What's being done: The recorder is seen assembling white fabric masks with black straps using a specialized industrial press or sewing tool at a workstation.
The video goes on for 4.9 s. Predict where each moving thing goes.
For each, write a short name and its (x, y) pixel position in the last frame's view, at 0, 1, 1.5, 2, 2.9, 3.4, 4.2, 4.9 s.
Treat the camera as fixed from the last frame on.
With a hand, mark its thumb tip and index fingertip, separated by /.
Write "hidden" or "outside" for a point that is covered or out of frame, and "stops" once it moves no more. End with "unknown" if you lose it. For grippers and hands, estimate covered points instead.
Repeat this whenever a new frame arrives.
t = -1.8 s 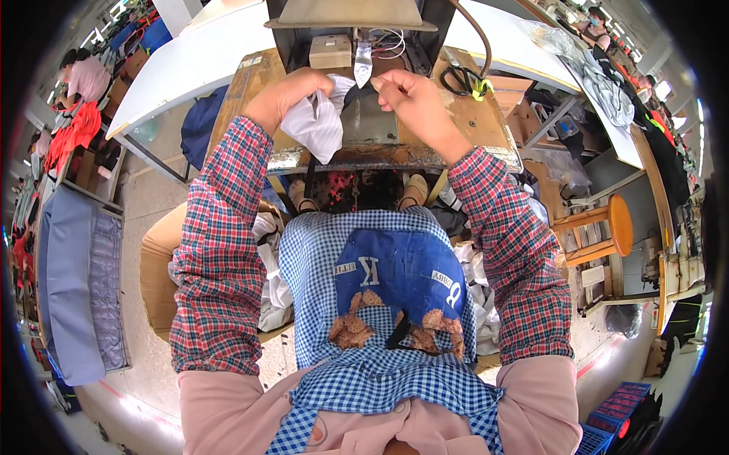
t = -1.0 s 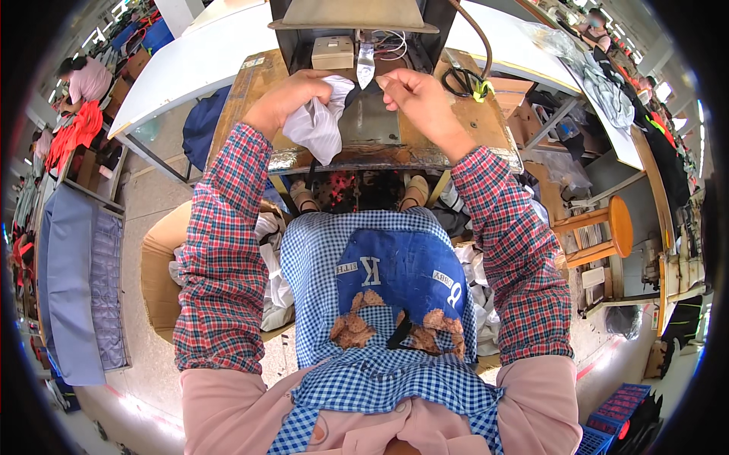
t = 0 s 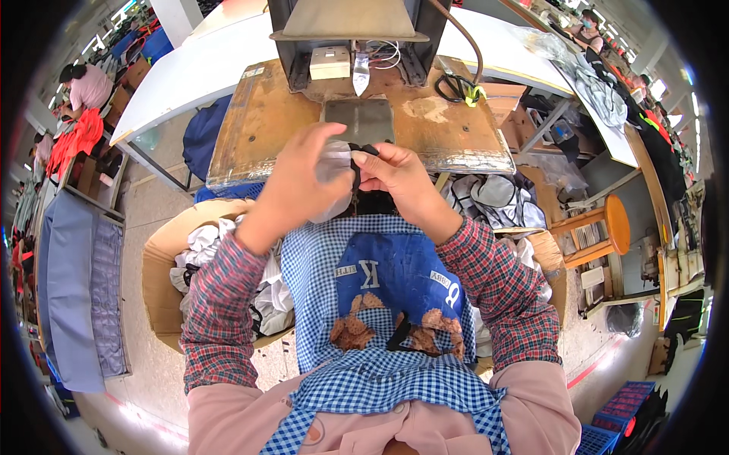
white fabric mask with black straps: (335, 176) (319, 227) (320, 198) (329, 156) (336, 149) (337, 147) (336, 144) (523, 269)
left hand: (345, 180)/(345, 135) (346, 190)/(350, 189) (344, 156)/(346, 153) (342, 114)/(347, 114) (342, 106)/(349, 105) (341, 104)/(347, 102) (341, 102)/(348, 100) (491, 317)/(515, 271)
right hand: (359, 155)/(356, 164) (367, 176)/(367, 189) (369, 145)/(365, 159) (368, 106)/(363, 118) (367, 99)/(360, 107) (367, 96)/(360, 106) (368, 91)/(363, 103) (384, 232)/(375, 236)

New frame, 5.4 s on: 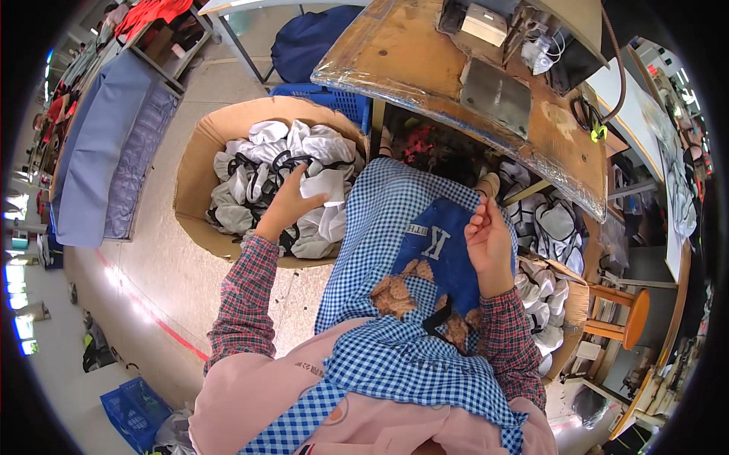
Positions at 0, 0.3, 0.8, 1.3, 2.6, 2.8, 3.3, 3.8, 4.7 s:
white fabric mask with black straps: (323, 184) (331, 186) (387, 178) (433, 238) (432, 275) (419, 273) (442, 213) (453, 124) (465, 84)
left hand: (318, 190)/(308, 172) (321, 179)/(319, 175) (359, 162)/(368, 151) (431, 220)/(448, 185) (448, 254)/(456, 239) (437, 261)/(445, 250) (446, 187)/(456, 182) (469, 91)/(472, 96) (479, 62)/(483, 70)
right hand: (495, 202)/(485, 200) (484, 204)/(472, 201) (434, 221)/(432, 208) (445, 236)/(453, 226) (467, 244)/(464, 230) (463, 258)/(458, 240) (491, 206)/(495, 193) (518, 117)/(517, 114) (529, 80)/(522, 77)

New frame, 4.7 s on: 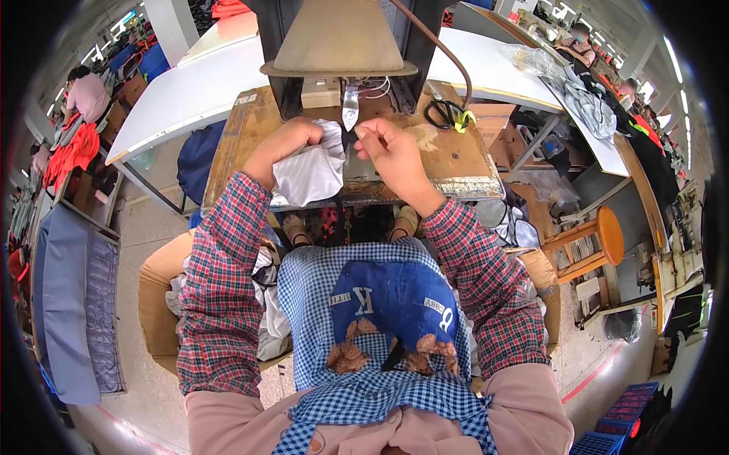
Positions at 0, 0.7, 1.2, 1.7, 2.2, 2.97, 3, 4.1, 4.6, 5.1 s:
white fabric mask with black straps: (311, 168) (309, 167) (309, 169) (308, 169) (310, 218) (316, 246) (318, 249) (336, 284) (326, 208) (328, 183)
left hand: (317, 141)/(323, 145) (319, 140)/(328, 144) (320, 141)/(328, 143) (315, 144)/(326, 142) (317, 191)/(322, 198) (333, 217)/(337, 218) (336, 215)/(343, 219) (347, 243)/(349, 240) (333, 166)/(333, 166) (329, 138)/(334, 138)
right hand: (360, 133)/(357, 132) (363, 130)/(359, 133) (365, 128)/(360, 131) (365, 126)/(358, 132) (362, 178)/(360, 167) (387, 195)/(374, 206) (377, 202)/(366, 210) (368, 228)/(366, 232) (361, 157)/(355, 169) (358, 131)/(355, 139)

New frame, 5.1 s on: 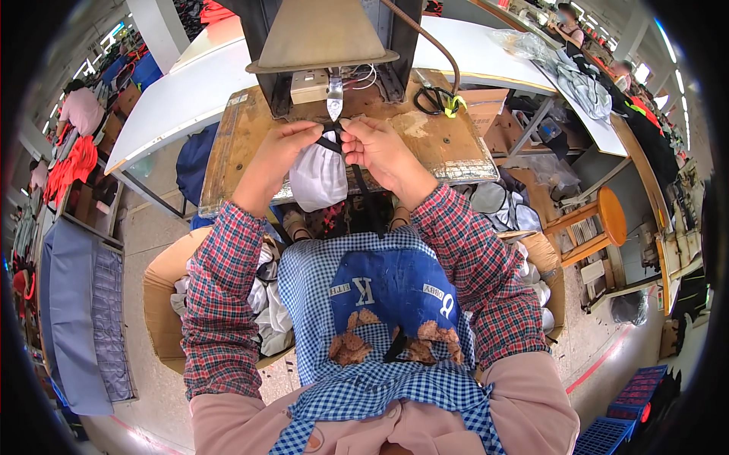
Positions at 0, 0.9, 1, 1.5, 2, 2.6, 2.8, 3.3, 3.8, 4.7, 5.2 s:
white fabric mask with black straps: (319, 174) (326, 174) (327, 174) (328, 173) (327, 172) (309, 189) (312, 177) (315, 167) (316, 167) (474, 244) (522, 280)
left hand: (317, 131)/(323, 131) (317, 128)/(327, 126) (318, 128)/(327, 126) (317, 127)/(328, 125) (318, 125)/(329, 126) (305, 140)/(316, 142) (314, 131)/(318, 130) (317, 119)/(321, 121) (321, 121)/(326, 124) (375, 223)/(382, 211) (325, 315)/(325, 290)
right hand: (345, 121)/(343, 129) (347, 117)/(344, 124) (347, 117)/(344, 123) (349, 116)/(344, 123) (352, 115)/(345, 120) (350, 199)/(357, 218) (349, 211)/(359, 228) (354, 228)/(362, 234) (352, 232)/(361, 236) (479, 245)/(481, 230) (499, 282)/(514, 266)

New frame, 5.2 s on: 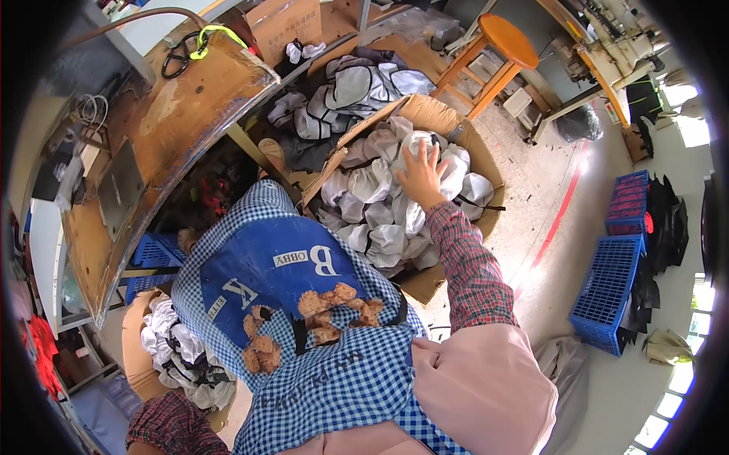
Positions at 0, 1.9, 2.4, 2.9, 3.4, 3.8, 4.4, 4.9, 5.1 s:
white fabric mask with black straps: hidden hidden hidden hidden (183, 375) (147, 362) (185, 316) (226, 348) (224, 359)
left hand: (134, 418)/(111, 411) (171, 320)/(167, 318) (188, 345)/(184, 345) (175, 360)/(177, 363) (190, 368)/(188, 368) (150, 375)/(153, 370) (172, 346)/(138, 329) (221, 327)/(210, 312) (208, 335)/(210, 321)

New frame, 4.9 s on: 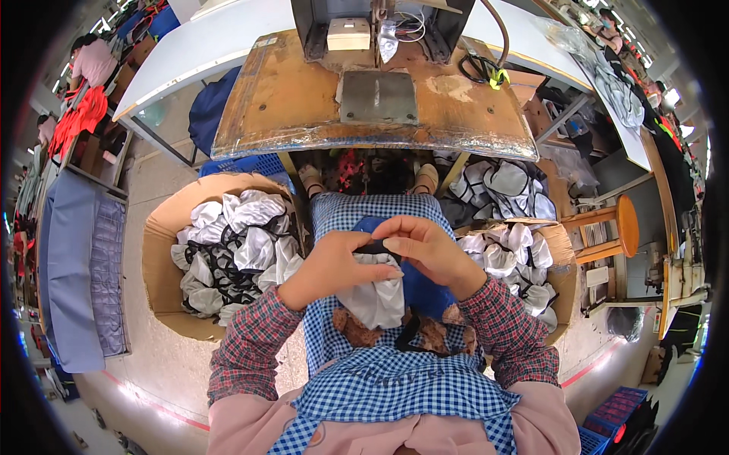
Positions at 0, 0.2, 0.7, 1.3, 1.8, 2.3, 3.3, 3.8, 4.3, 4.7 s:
white fabric mask with black straps: (374, 293) (370, 301) (376, 271) (349, 271) (339, 202) (331, 121) (336, 103) (333, 105) (334, 143) (371, 150)
left hand: (391, 275)/(374, 255) (386, 272)/(382, 262) (395, 253)/(378, 221) (364, 248)/(378, 228) (357, 166)/(370, 152) (355, 85)/(347, 103) (357, 70)/(364, 82) (351, 76)/(364, 82) (354, 109)/(368, 109) (376, 151)/(378, 108)
right hand: (390, 239)/(377, 236) (389, 252)/(378, 245) (389, 228)/(386, 218) (392, 234)/(382, 220) (404, 154)/(407, 150) (395, 87)/(392, 89) (398, 65)/(395, 69) (400, 62)/(394, 68) (395, 92)/(385, 105) (381, 129)/(373, 135)

